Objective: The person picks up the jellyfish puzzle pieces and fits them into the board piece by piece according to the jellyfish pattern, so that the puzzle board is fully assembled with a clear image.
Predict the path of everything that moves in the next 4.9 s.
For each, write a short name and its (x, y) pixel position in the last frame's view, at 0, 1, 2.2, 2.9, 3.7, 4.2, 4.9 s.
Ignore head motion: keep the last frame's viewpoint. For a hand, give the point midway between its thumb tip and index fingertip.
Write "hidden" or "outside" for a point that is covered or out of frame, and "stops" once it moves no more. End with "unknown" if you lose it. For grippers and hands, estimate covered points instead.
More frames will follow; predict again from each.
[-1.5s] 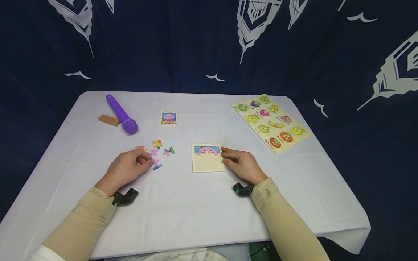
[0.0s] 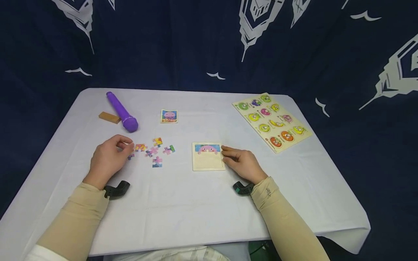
left hand: (137, 144) (138, 152) (160, 163) (160, 163) (171, 150) (177, 149) (178, 153)

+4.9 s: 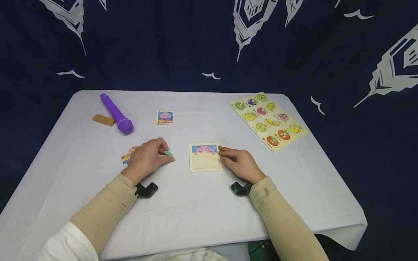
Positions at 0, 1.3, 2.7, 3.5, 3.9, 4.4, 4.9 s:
pink jigsaw piece with green edge: (168, 154) (177, 159) (197, 156) stops
left hand: (174, 155) (181, 154) (199, 155) stops

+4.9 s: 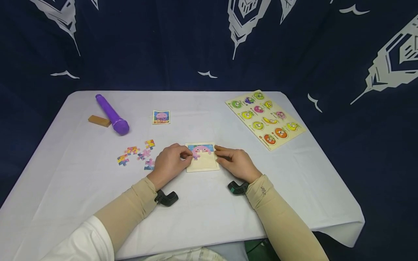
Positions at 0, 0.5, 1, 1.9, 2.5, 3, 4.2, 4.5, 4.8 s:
pink center jigsaw piece: (144, 154) (144, 154) (144, 154) (145, 151) (145, 153) (144, 154) (154, 152) (167, 154) (192, 154)
left hand: (196, 157) (192, 153) (143, 143) (147, 153) (149, 154) (150, 154) (155, 148) (172, 147) (192, 149)

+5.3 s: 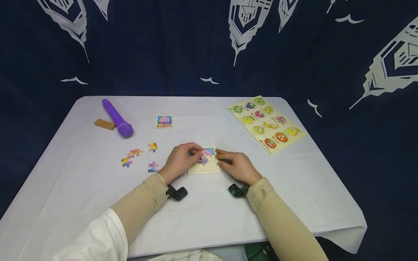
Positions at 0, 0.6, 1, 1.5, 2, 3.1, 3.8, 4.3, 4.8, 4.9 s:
left hand: (207, 153) (207, 154) (207, 154) (206, 152) (206, 152) (154, 145) (156, 164) (159, 166) (158, 163) (158, 162)

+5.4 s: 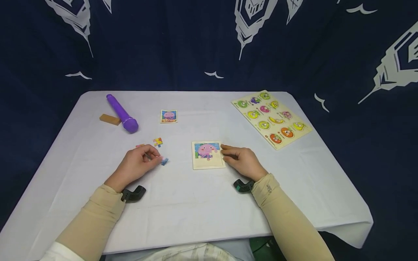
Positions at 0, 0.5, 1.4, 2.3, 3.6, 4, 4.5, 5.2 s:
pink jigsaw piece with blue edge: (163, 160) (165, 158) (198, 156) (217, 153) stops
left hand: (164, 158) (167, 156) (201, 153) (218, 151) (217, 145) (183, 145) (121, 145) (135, 154)

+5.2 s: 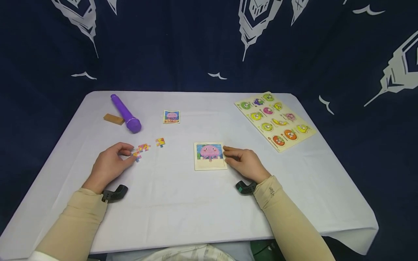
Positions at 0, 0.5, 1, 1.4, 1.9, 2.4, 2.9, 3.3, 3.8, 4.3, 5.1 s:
yellow and red corner jigsaw piece: (160, 142) (160, 142) (160, 142) (161, 142) (169, 149) (168, 149) (168, 148) (173, 151) (196, 162) (199, 165) (200, 165)
left hand: (138, 153) (141, 151) (156, 145) (164, 141) (169, 145) (172, 148) (171, 147) (177, 148) (198, 160) (201, 162) (202, 164)

